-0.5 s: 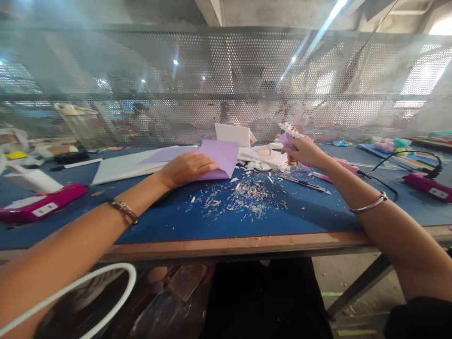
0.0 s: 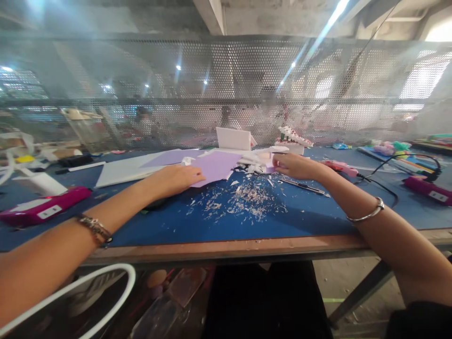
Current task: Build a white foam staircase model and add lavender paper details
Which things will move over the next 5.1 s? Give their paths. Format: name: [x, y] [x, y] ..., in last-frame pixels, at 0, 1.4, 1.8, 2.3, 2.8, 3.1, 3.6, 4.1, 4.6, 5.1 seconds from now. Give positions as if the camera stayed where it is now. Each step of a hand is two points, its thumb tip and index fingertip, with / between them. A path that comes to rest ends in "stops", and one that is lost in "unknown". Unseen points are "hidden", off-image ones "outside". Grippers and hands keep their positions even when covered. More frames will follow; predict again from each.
large lavender paper sheet: [210, 167] [202, 178] stops
narrow lavender paper strip: [272, 163] [260, 171] [256, 174] [254, 180] [255, 186] [256, 184] [258, 186] [255, 184] stops
left hand: [186, 186]/[203, 182] [262, 174]/[260, 182] [262, 172]/[259, 180] [261, 171]/[264, 177] [261, 171]/[258, 172] [261, 170]/[257, 172] [262, 174]/[258, 171] [258, 170]/[256, 169] stops
right hand: [276, 169]/[274, 167] [258, 173]/[258, 167] [258, 171]/[260, 169] [260, 171]/[263, 172] [262, 174]/[260, 176] [260, 174]/[261, 176] [261, 172]/[263, 180] [262, 172]/[258, 174] [262, 168]/[262, 171] [259, 170]/[257, 169]

